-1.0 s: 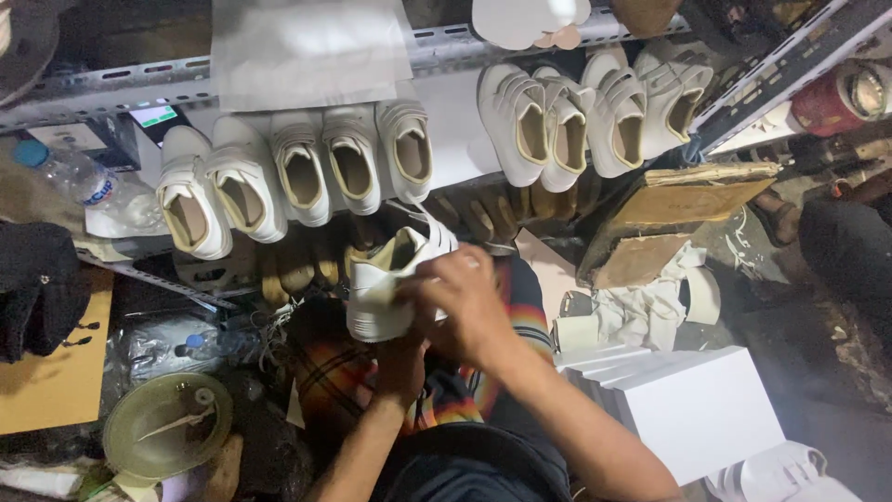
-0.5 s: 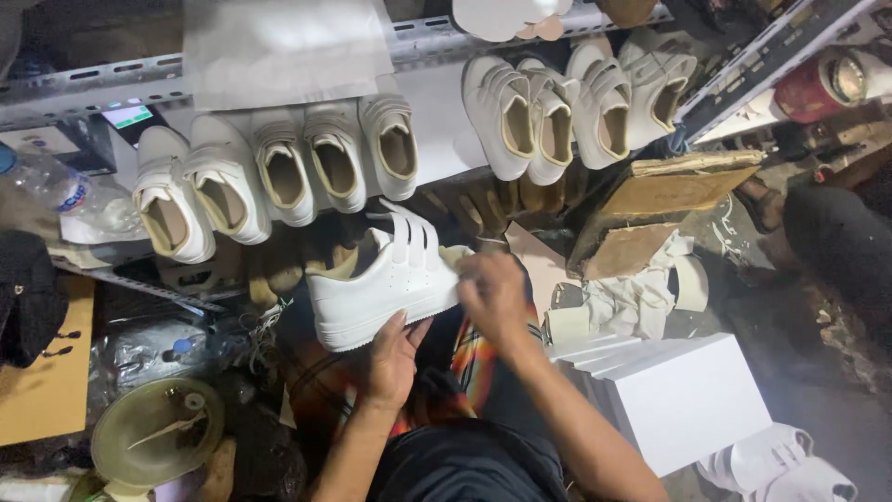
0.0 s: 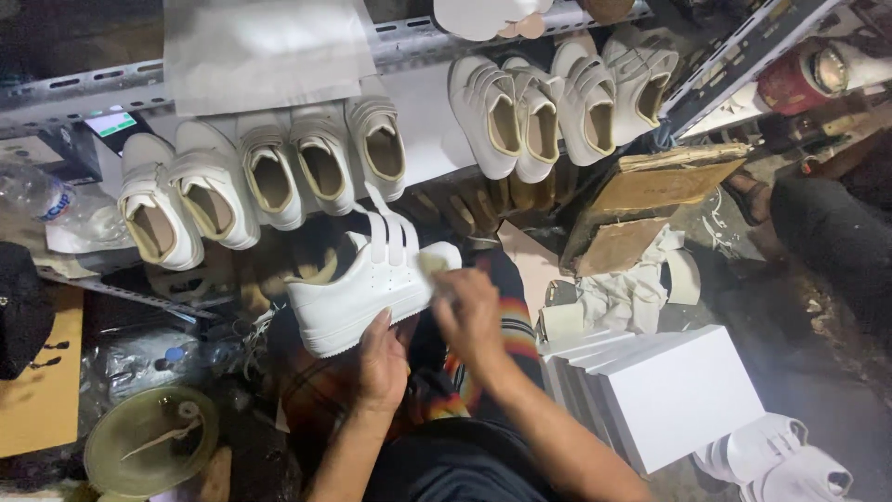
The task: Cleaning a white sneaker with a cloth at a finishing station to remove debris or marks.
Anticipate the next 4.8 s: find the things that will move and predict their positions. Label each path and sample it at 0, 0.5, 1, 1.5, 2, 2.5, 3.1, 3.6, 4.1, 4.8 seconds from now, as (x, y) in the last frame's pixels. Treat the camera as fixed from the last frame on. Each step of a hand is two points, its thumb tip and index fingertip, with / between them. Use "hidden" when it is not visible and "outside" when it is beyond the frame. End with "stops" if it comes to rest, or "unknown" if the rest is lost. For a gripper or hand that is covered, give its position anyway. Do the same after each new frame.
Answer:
white sneaker with open velcro straps: (371, 290) (374, 285) (370, 288) (370, 293) (367, 295) (369, 307) (374, 297) (405, 281) (413, 296) (400, 283)
small beige cleaning cloth: (435, 265) (453, 260) (500, 240) (449, 270) (451, 266) (473, 254) (496, 242) (487, 222) (485, 215) (405, 310)
left hand: (386, 305)/(396, 299) (385, 301)/(389, 300) (369, 312)/(370, 281) (375, 323)/(370, 284) (375, 327)/(366, 287) (365, 342)/(358, 298) (383, 329)/(370, 285) (374, 335)/(371, 298) (380, 354)/(376, 311) (388, 346)/(377, 313)
right hand: (437, 297)/(432, 281) (460, 281)/(459, 265) (516, 255)/(509, 244) (466, 289)/(451, 277) (462, 291)/(454, 273) (488, 268)/(479, 261) (508, 242)/(499, 233) (496, 231)/(495, 224) (494, 218)/(490, 211) (434, 320)/(409, 320)

